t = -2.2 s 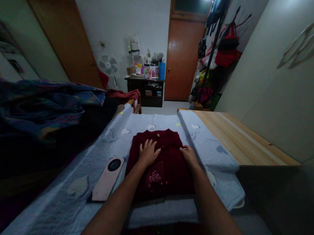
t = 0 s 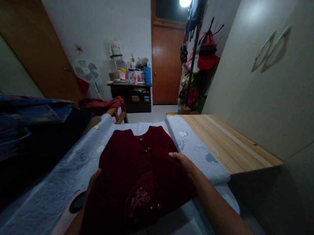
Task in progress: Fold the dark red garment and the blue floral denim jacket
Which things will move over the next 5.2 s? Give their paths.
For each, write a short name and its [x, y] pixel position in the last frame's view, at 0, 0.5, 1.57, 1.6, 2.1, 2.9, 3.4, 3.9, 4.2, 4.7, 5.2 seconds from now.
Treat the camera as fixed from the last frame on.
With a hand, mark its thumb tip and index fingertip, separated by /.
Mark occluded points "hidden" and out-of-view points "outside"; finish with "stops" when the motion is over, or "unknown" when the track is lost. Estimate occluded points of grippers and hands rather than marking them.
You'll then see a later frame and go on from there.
dark red garment: [142, 175] [185, 132] [201, 129] [202, 129] [201, 126] [197, 122] stops
left hand: [103, 167]/[117, 163] [160, 119]/[168, 121] [185, 119]/[188, 120] [185, 119]/[188, 120] [190, 127]/[186, 123] [188, 124]/[180, 118] [188, 137]/[186, 125] [189, 140]/[188, 130] [183, 154]/[183, 143] [141, 176]/[141, 165] [141, 178]/[140, 166]
right hand: [168, 156]/[163, 152] [206, 123]/[200, 124] [214, 126]/[211, 129] [214, 127]/[212, 129] [217, 133]/[216, 128] [213, 125]/[214, 125] [192, 129]/[195, 122] [192, 130]/[195, 124] [189, 132]/[192, 125] [154, 164]/[157, 152] [154, 166]/[156, 157]

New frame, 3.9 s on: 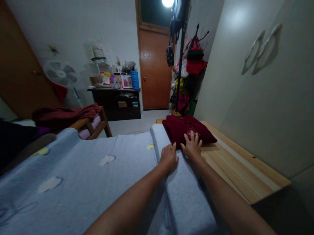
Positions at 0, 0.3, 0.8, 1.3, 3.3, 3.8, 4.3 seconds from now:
left hand: [178, 158]/[176, 144] [170, 184]/[170, 165] [103, 234]/[107, 207] outside/[105, 212] unknown
right hand: [182, 144]/[185, 135] [179, 146]/[182, 137] [127, 205]/[134, 182] [127, 209]/[133, 190] [127, 208]/[132, 194] [113, 218]/[119, 201] [112, 219]/[117, 204]

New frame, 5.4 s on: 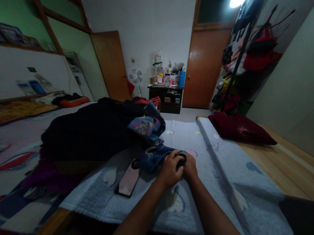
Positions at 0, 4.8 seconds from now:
blue floral denim jacket: [152, 137] [173, 143]
left hand: [182, 168]/[186, 161] [166, 150]/[167, 146]

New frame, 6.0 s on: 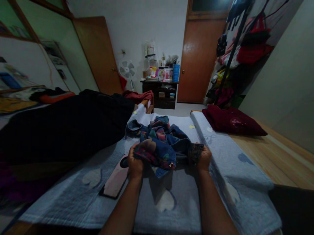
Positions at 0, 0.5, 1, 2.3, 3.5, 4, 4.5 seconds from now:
blue floral denim jacket: [161, 144] [162, 145] [162, 144] [162, 142] [176, 156] [175, 156] [180, 155]
left hand: [142, 151]/[140, 144] [158, 156]/[156, 146] [157, 156]/[152, 143] unknown
right hand: [194, 145]/[193, 146] [179, 150]/[186, 139] [182, 147]/[179, 148] [172, 144]/[171, 137] [193, 144]/[192, 138] [185, 151]/[192, 137] [199, 139]/[202, 132]

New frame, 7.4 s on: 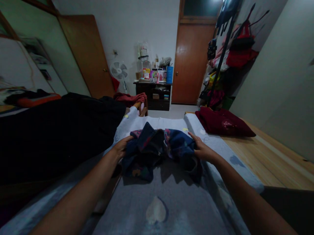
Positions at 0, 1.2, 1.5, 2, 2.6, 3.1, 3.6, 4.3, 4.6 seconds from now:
blue floral denim jacket: [161, 150] [161, 143] [161, 141] [163, 140] [163, 143] [162, 141] [161, 142] [160, 137] [159, 137]
left hand: [138, 138]/[141, 136] [151, 130]/[147, 124] [146, 146]/[149, 134] [140, 127]/[140, 122] [156, 135]/[156, 127] [154, 114]/[153, 115] [160, 126]/[158, 119] [148, 153]/[146, 135] [140, 160]/[142, 145]
right hand: [188, 148]/[187, 134] [185, 126]/[186, 127] [185, 139]/[181, 135] [206, 128]/[203, 128] [172, 129]/[167, 123] [172, 114]/[173, 114] [171, 121]/[171, 118] [173, 138]/[173, 133] [178, 151]/[181, 141]

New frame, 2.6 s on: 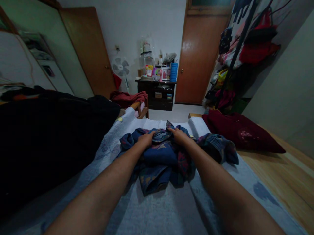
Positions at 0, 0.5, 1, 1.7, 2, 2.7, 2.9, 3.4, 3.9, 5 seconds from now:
blue floral denim jacket: [162, 155] [162, 153] [160, 153] [158, 149] [157, 150] [158, 151] [160, 148] [158, 150] [156, 151] [156, 154]
left hand: [154, 144]/[155, 133] [152, 119]/[152, 119] [160, 133]/[157, 124] [142, 170]/[141, 146] [130, 180]/[135, 160] [141, 165]/[130, 148] [153, 186]/[152, 171] [133, 175]/[137, 171] [128, 177]/[129, 169] [127, 177]/[129, 167]
right hand: [174, 137]/[169, 130] [174, 119]/[177, 119] [173, 127]/[174, 123] [175, 151]/[176, 144] [180, 171]/[185, 156] [187, 176]/[187, 162] [188, 175]/[187, 163] [194, 172]/[192, 164] [191, 174]/[195, 161] [189, 172]/[188, 163]

